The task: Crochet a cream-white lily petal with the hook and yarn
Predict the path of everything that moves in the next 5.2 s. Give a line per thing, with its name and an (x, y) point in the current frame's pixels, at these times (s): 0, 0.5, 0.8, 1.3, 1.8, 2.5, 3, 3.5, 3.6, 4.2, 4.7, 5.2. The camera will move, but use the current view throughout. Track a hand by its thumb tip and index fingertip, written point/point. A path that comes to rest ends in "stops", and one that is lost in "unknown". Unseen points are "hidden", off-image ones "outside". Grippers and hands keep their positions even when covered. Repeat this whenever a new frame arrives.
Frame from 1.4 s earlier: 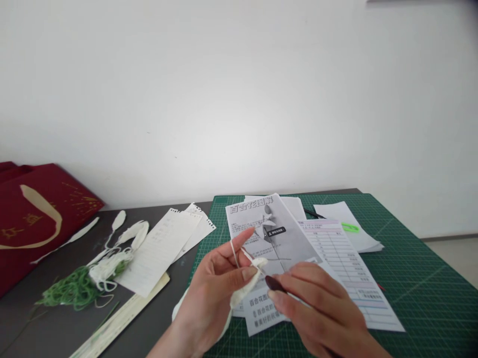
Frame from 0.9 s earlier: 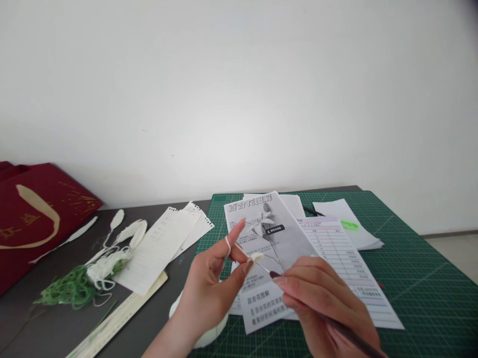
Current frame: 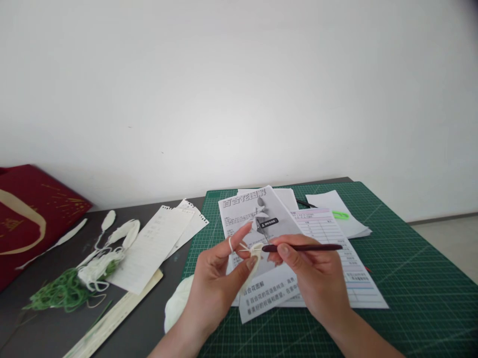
crochet hook with dark maroon handle: (295, 248) (299, 277) (299, 266) (301, 261) (308, 265) (312, 270) (304, 260) (286, 242) (286, 242) (291, 250) (291, 288) (290, 260)
cream-white crocheted petal: (253, 261) (245, 272) (240, 281) (235, 294) (235, 318) (235, 322) (240, 324) (251, 264) (251, 261) (250, 257) (244, 272) (239, 280)
left hand: (259, 257)/(252, 226) (250, 257)/(246, 224) (248, 273)/(250, 238) (238, 295)/(251, 255) (237, 317)/(258, 272) (236, 330)/(263, 275) (246, 328)/(267, 275) (252, 270)/(256, 233) (251, 265)/(254, 229) (255, 255)/(248, 224) (255, 256)/(249, 220) (246, 280)/(251, 237)
right hand: (280, 250)/(273, 244) (281, 271)/(270, 265) (281, 268)/(276, 263) (293, 266)/(286, 264) (303, 275)/(293, 276) (305, 285)/(296, 284) (301, 258)/(294, 266) (279, 239)/(272, 241) (279, 238)/(273, 241) (276, 251)/(272, 244) (274, 277)/(261, 268) (283, 262)/(275, 258)

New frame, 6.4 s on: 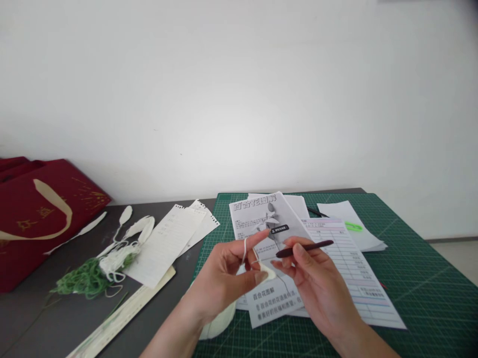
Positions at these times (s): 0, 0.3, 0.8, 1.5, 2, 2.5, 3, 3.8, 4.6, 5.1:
crochet hook with dark maroon handle: (299, 250) (292, 254) (294, 255) (302, 275) (298, 272) (296, 266) (287, 254) (307, 283) (312, 263) (335, 287)
cream-white crocheted petal: (265, 273) (270, 268) (269, 266) (267, 277) (267, 274) (268, 270) (266, 273) (264, 270) (270, 310) (270, 307)
left hand: (269, 276)/(270, 236) (276, 268)/(267, 225) (277, 266)/(267, 225) (263, 272)/(264, 231) (268, 270)/(263, 229) (270, 270)/(262, 224) (269, 273)/(266, 229) (269, 271)/(262, 226) (273, 319)/(285, 263) (272, 309)/(285, 261)
right hand: (295, 246)/(288, 244) (284, 254)/(278, 250) (275, 260)/(282, 251) (277, 277)/(286, 273) (274, 274)/(283, 271) (276, 268)/(282, 261) (286, 247)/(279, 249) (287, 279)/(283, 271) (311, 262)/(301, 273) (318, 302)/(302, 303)

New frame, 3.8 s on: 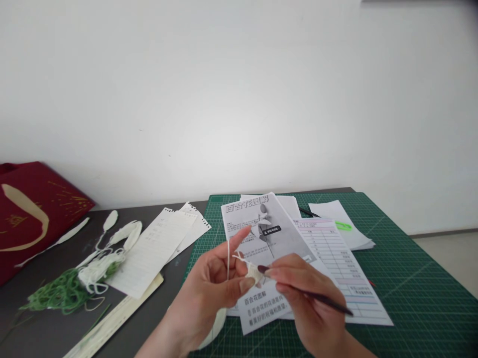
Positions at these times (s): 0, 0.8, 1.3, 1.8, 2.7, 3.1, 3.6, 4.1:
crochet hook with dark maroon handle: (296, 287) (301, 267) (323, 292) (265, 301) (276, 294) (308, 308) (303, 253) (299, 261)
cream-white crocheted petal: (253, 275) (259, 318) (259, 315) (245, 274) (249, 257) (254, 258) (262, 281) (261, 267)
left hand: (258, 277)/(252, 229) (262, 327)/(275, 267) (262, 317)/(275, 264) (251, 273)/(256, 262) (250, 260)/(236, 224) (258, 261)/(255, 248) (266, 285)/(267, 274) (264, 267)/(258, 235)
right hand: (277, 284)/(272, 277) (300, 266)/(290, 278) (306, 308)/(290, 310) (267, 316)/(255, 311) (275, 305)/(256, 292) (287, 292)/(271, 283) (300, 248)/(291, 257) (284, 261)/(278, 255)

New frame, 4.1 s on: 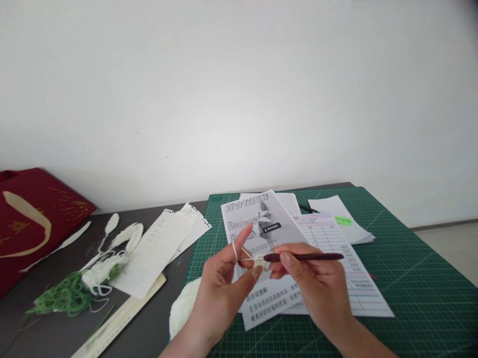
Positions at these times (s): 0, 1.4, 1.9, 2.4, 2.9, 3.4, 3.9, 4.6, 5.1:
crochet hook with dark maroon handle: (297, 257) (305, 256) (286, 248) (288, 246) (294, 251) (294, 290) (295, 256) (299, 253) (288, 249)
cream-white crocheted petal: (260, 264) (244, 293) (253, 275) (252, 254) (255, 260) (253, 260) (246, 274) (245, 295) (257, 270)
left hand: (263, 263)/(257, 232) (245, 297)/(259, 254) (258, 281)/(259, 246) (257, 261)/(260, 240) (262, 262)/(254, 231) (258, 257)/(250, 223) (250, 277)/(255, 240) (246, 305)/(256, 263) (263, 274)/(261, 239)
right hand: (282, 257)/(276, 251) (300, 258)/(292, 256) (285, 240)/(278, 244) (283, 239)/(277, 243) (283, 250)/(278, 245) (281, 283)/(267, 272) (288, 259)/(282, 253) (298, 249)/(291, 252) (282, 247)/(276, 245)

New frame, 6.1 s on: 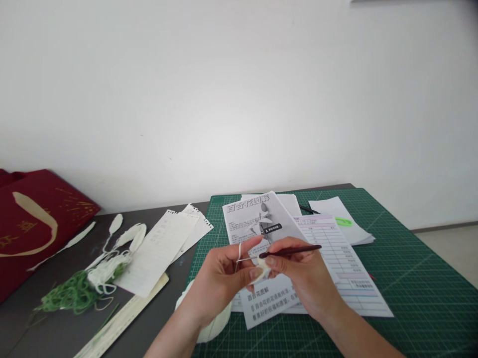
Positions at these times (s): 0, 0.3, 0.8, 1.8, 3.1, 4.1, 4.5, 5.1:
crochet hook with dark maroon handle: (284, 252) (286, 253) (287, 248) (290, 251) (285, 244) (285, 294) (286, 248) (302, 256)
cream-white crocheted petal: (260, 270) (257, 271) (255, 272) (257, 263) (255, 267) (250, 259) (256, 275) (264, 295)
left hand: (267, 273)/(266, 242) (262, 271)/(266, 243) (251, 259)/(257, 260) (265, 263)/(251, 221) (260, 267)/(250, 224) (257, 258)/(245, 220) (260, 278)/(255, 236) (267, 298)/(269, 251)
right hand: (264, 261)/(271, 251) (265, 260)/(273, 251) (270, 257)/(276, 248) (267, 258)/(274, 253) (282, 240)/(278, 243) (277, 288)/(267, 275) (286, 243)/(280, 247) (301, 250)/(295, 260)

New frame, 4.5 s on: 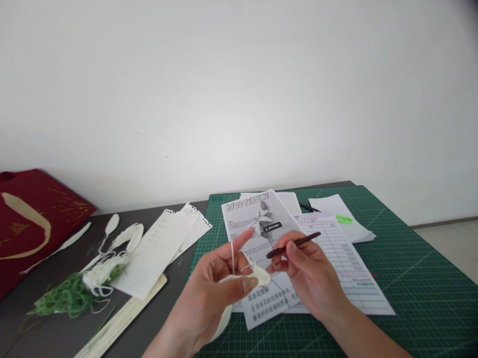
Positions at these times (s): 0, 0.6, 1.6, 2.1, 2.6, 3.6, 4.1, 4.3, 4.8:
crochet hook with dark maroon handle: (288, 248) (304, 256) (271, 300) (295, 291) (277, 296) (292, 245) (291, 295) (297, 265) (305, 259)
cream-white crocheted petal: (256, 276) (265, 296) (248, 264) (254, 257) (251, 256) (259, 258) (256, 257) (253, 267) (249, 284)
left hand: (260, 280)/(255, 235) (268, 300)/(269, 250) (254, 264)/(256, 255) (254, 258)/(246, 226) (252, 257)/(239, 222) (265, 262)/(257, 231) (258, 257)/(252, 226) (257, 268)/(258, 231) (251, 291)/(262, 246)
right hand: (287, 243)/(281, 247) (303, 250)/(297, 260) (272, 306)/(264, 304) (285, 287)/(266, 284) (278, 298)/(261, 290) (284, 242)/(277, 243) (283, 287)/(265, 277) (284, 267)/(277, 263) (299, 265)/(291, 260)

